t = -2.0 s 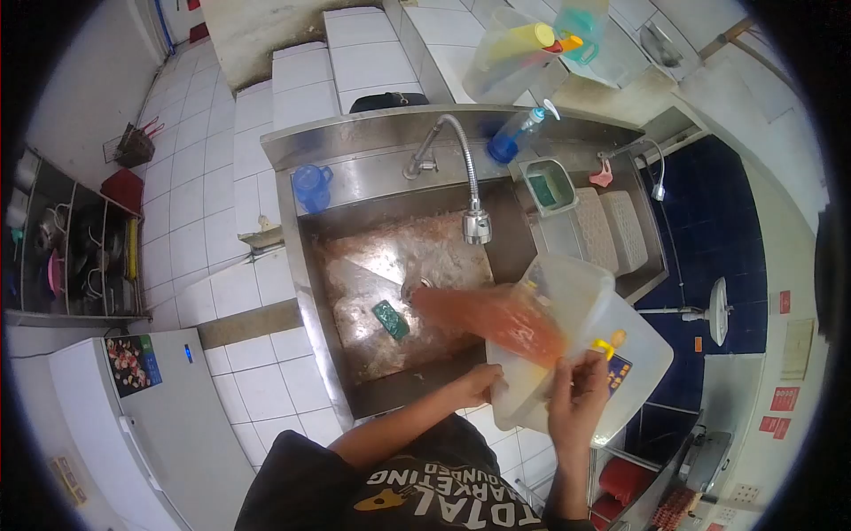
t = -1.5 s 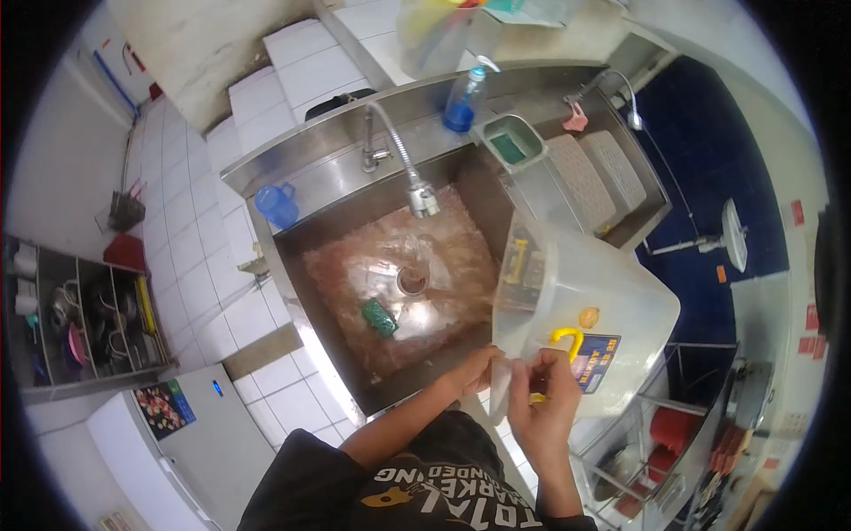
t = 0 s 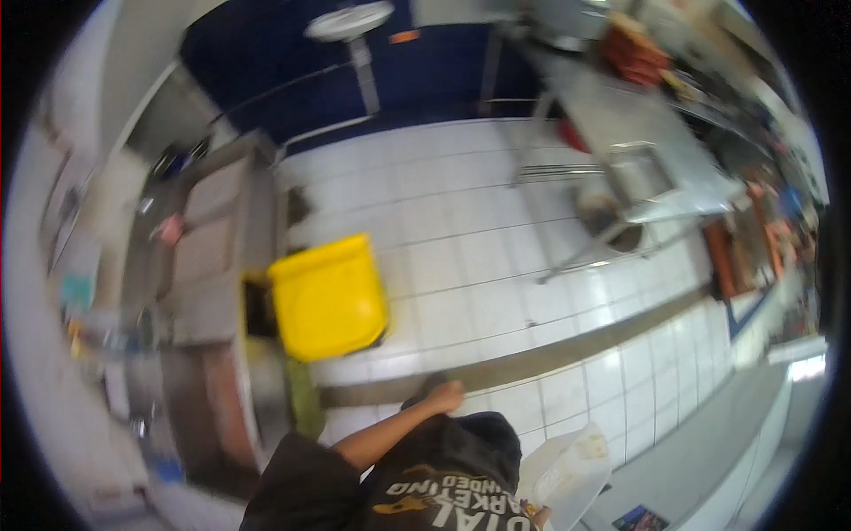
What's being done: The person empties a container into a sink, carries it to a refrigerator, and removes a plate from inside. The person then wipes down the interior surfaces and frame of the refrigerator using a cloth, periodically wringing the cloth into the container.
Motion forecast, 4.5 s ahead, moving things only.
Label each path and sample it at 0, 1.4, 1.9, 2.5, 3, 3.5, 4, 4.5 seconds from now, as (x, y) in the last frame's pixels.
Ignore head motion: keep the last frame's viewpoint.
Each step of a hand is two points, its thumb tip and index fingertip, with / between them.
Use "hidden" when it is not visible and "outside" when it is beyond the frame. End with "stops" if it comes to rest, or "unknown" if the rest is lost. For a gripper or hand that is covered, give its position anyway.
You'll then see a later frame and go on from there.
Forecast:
clear plastic container: (565, 475) hidden (740, 354) (753, 310) (755, 289) (756, 269) (756, 250) hidden

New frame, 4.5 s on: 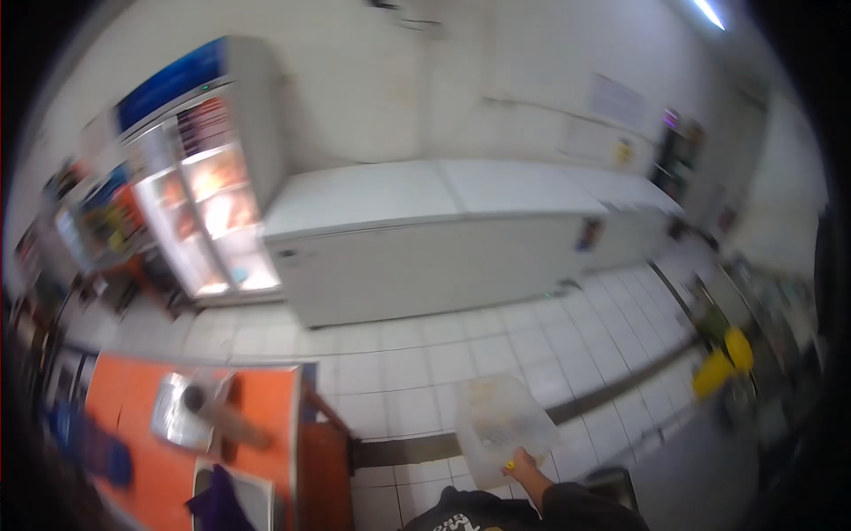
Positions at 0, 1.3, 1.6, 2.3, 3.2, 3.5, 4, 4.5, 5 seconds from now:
clear plastic container: hidden (352, 289) (281, 290) (217, 266) (230, 260) (233, 262) (212, 288) (209, 309) (216, 320)
purple cloth: hidden (245, 280) (210, 282) (171, 231) (183, 210) (172, 223) (133, 272) (137, 290) (177, 277)
glass refrigerator door: (175, 216) (175, 216) (175, 216) (175, 216) (169, 202) (149, 218) (121, 256) (137, 279) (170, 283)

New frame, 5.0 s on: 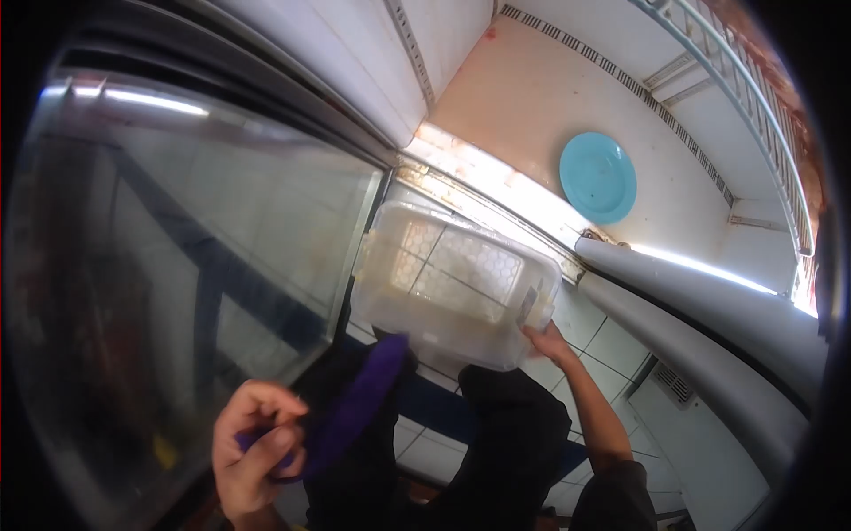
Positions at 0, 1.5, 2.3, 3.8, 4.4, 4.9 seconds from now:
purple cloth: (352, 405) (539, 63) (454, 106) (376, 120) (319, 166) (345, 153)
light blue plate: (597, 177) (597, 177) (586, 166) (503, 117) (449, 243) (576, 62)
left hand: (285, 434)/(287, 407) (483, 31)/(478, 26) (418, 28)/(434, 23) (287, 80)/(295, 31) (189, 164)/(175, 106) (231, 167)/(224, 110)
right hand: (528, 331)/(536, 318) (574, 57)/(579, 49) (610, 173)/(630, 179) (525, 134)/(525, 126) (496, 258)/(498, 230) (586, 86)/(596, 73)

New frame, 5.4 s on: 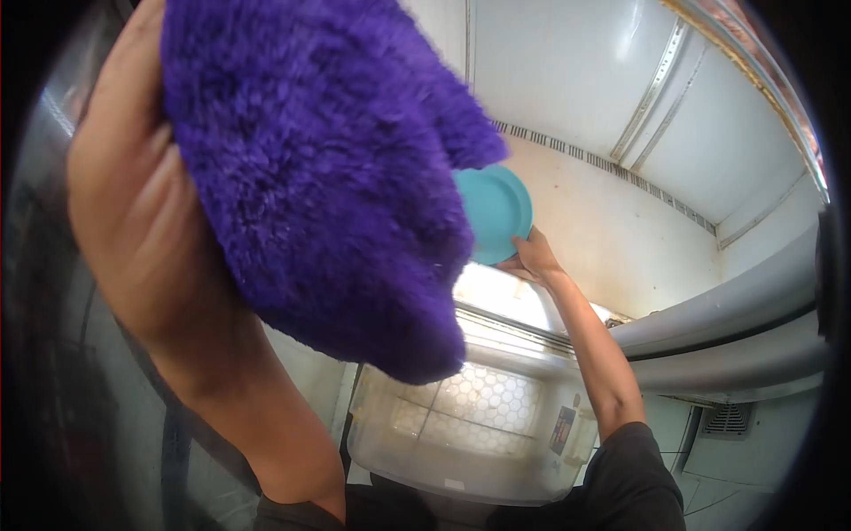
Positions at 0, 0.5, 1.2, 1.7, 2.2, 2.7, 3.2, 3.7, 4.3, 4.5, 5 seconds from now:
purple cloth: (332, 179) (299, 176) (304, 163) (335, 145) (299, 165) (233, 199) (320, 146) (354, 149) (250, 170) (209, 206) (252, 198)
light blue plate: (489, 214) (500, 259) (562, 181) (502, 167) (494, 218) (495, 339) (560, 152) (488, 189) (499, 252) (495, 329) (587, 197)
left hand: (173, 126)/(227, 35) (171, 58)/outside (190, 45)/outside (222, 66)/(241, 34) (119, 42)/outside unknown
right hand: (514, 233)/(512, 221) (549, 288)/(543, 274) (591, 224)/(595, 206) (527, 197)/(529, 184) (527, 244)/(520, 234) (552, 368)/(546, 335) (584, 194)/(596, 174) (522, 211)/(522, 195) (547, 282)/(543, 257) (551, 355)/(547, 316) (603, 236)/(618, 205)

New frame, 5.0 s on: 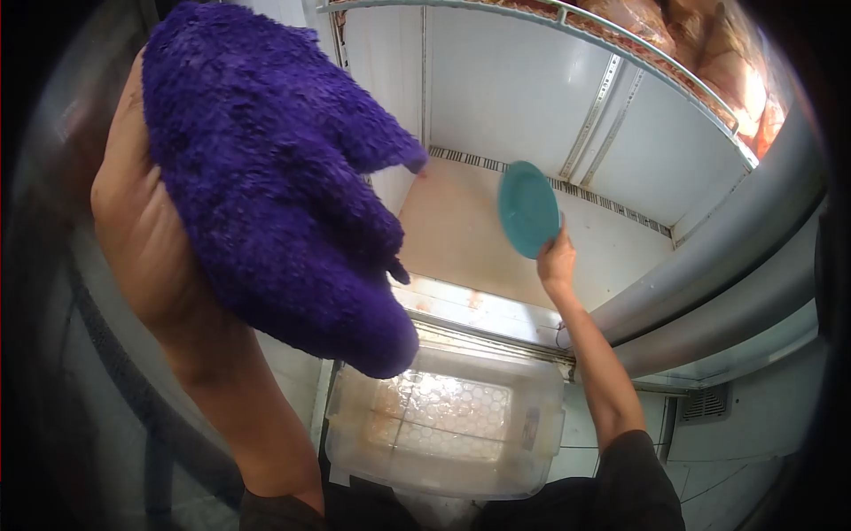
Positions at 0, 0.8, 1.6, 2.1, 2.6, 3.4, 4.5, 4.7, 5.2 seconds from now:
purple cloth: (282, 186) (284, 175) (290, 171) (395, 219) (441, 293) (496, 257) (518, 262) (493, 252) (408, 248)
light blue plate: (529, 210) (448, 238) (475, 336) (547, 380) (608, 451) (582, 456) stops
left hand: (187, 109)/(207, 56) (209, 97)/(212, 45) (201, 78)/(216, 23) (412, 90)/(370, 53) (500, 127)/(462, 111) (525, 203)/(515, 206) (448, 169)/(445, 159) (403, 144)/(410, 146) (396, 164)/(403, 164)
right hand: (549, 244)/(561, 215) (475, 266)/(474, 259) (530, 370)/(531, 332) (599, 396)/(589, 385) (629, 468)/(624, 459) (588, 383)/(593, 355) (507, 265)/(524, 251) (476, 264)/(485, 259) (423, 225)/(427, 221)

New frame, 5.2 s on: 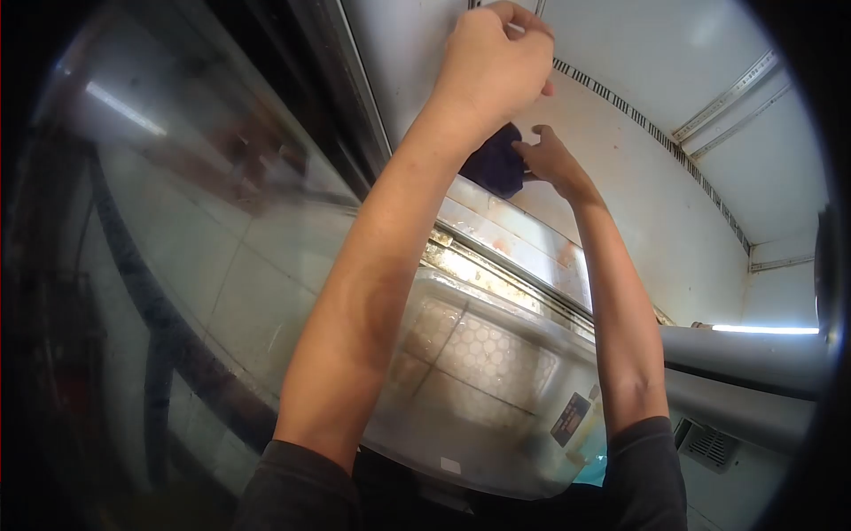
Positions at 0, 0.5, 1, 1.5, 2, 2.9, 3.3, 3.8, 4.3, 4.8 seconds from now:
clear plastic container: (476, 378) (476, 378) (476, 378) (476, 378) (476, 378) (476, 378) (479, 391) (472, 381) (489, 390) (489, 390)
purple cloth: (495, 162) (505, 161) (580, 249) (507, 392) (491, 385) (562, 340) (518, 326) (540, 316) (562, 297) (609, 149)
left hand: (537, 37)/(543, 43) (496, 179)/(497, 153) (592, 208)/(564, 203) (518, 413)/(517, 367) (497, 412)/(482, 401) (565, 355)/(558, 333) (523, 319)/(514, 308) (544, 310)/(540, 296) (565, 295)/(560, 286) (498, 244)/(496, 233)
right hand: (523, 139)/(526, 134) (518, 179)/(511, 168) (609, 207)/(554, 213) (519, 376)/(511, 366) (508, 349)/(491, 371) (593, 334)/(585, 318) (586, 426)/(592, 417) (591, 416)/(593, 411) (608, 269)/(607, 282) (633, 81)/(630, 96)

